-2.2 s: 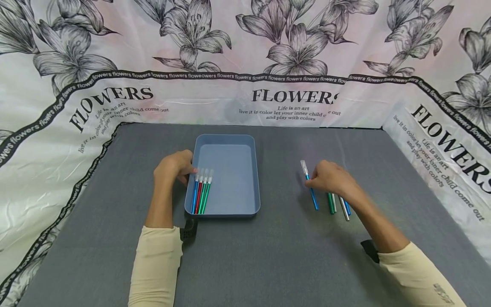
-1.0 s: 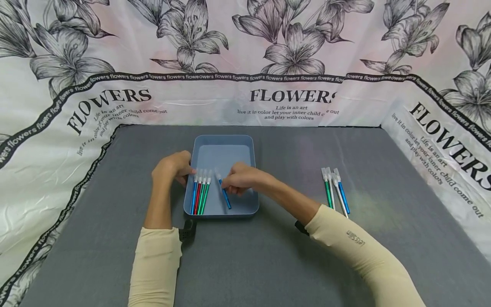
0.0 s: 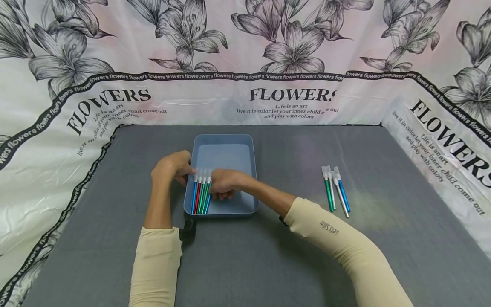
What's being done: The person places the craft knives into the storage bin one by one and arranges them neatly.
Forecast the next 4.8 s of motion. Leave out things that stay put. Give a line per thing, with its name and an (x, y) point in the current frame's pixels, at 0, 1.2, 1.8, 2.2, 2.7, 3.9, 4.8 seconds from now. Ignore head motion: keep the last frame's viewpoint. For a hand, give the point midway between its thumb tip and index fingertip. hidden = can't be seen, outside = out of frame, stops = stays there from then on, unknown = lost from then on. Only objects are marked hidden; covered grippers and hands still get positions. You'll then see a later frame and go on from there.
green craft knife: (328, 188) (328, 188) (328, 188) (328, 188) (324, 190) (308, 177) (283, 175)
right hand: (216, 195) (260, 175) (318, 167) (332, 179) (331, 188) (313, 177) (290, 177)

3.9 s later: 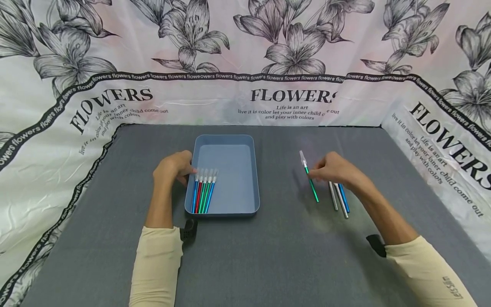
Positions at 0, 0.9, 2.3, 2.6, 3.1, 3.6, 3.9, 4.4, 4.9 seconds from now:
green craft knife: (309, 177) (285, 175) (221, 192) (216, 192) stops
right hand: (313, 178) (291, 177) (228, 190) (225, 192) (223, 193) (223, 193) (228, 188) (246, 181) (285, 175)

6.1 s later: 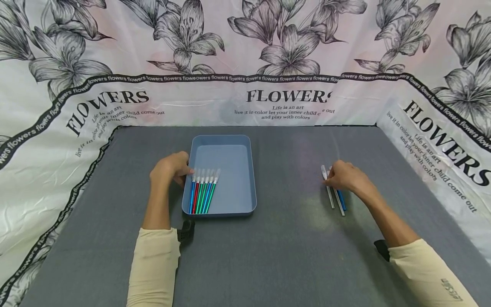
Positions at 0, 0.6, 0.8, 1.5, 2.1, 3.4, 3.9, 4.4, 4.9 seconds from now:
silver craft knife: (328, 187) (326, 186) (326, 186) (318, 182) (290, 178) (227, 190) (221, 192) (215, 193) (216, 191)
right hand: (329, 187) (330, 187) (331, 186) (320, 185) (296, 182) (236, 189) (229, 190) (222, 194) (231, 193)

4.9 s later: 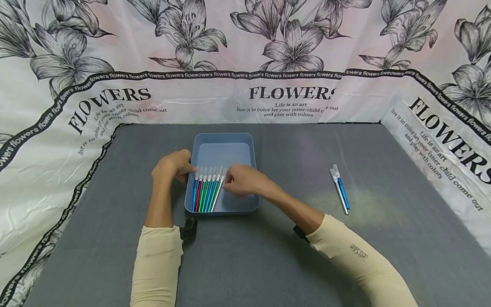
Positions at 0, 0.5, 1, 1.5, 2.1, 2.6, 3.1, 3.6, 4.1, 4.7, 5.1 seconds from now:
silver craft knife: (338, 191) (338, 191) (338, 191) (338, 191) (338, 189) (338, 190) (331, 182) (301, 179) (260, 179) (237, 185) (228, 189)
right hand: (233, 191) (259, 182) (303, 172) (337, 184) (342, 190) (342, 191) (335, 187) (311, 182) (272, 180) (244, 182) (236, 189)

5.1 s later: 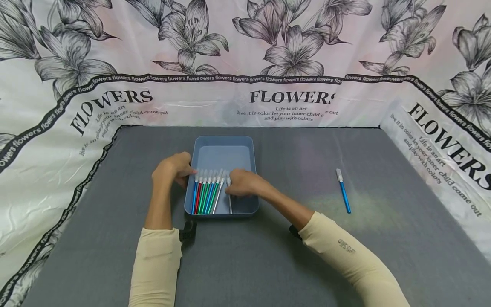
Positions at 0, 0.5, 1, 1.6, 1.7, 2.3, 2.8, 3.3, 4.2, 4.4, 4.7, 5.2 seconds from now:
blue craft knife: (344, 191) (344, 191) (344, 191) (344, 191) (344, 191) (344, 191) (344, 191) (344, 187) (306, 174) (288, 174) (263, 181) (239, 184)
right hand: (237, 192) (230, 195) (231, 194) (261, 173) (272, 171) (320, 171) (344, 185) (346, 189) (315, 180) (300, 178) (275, 180) (248, 181)

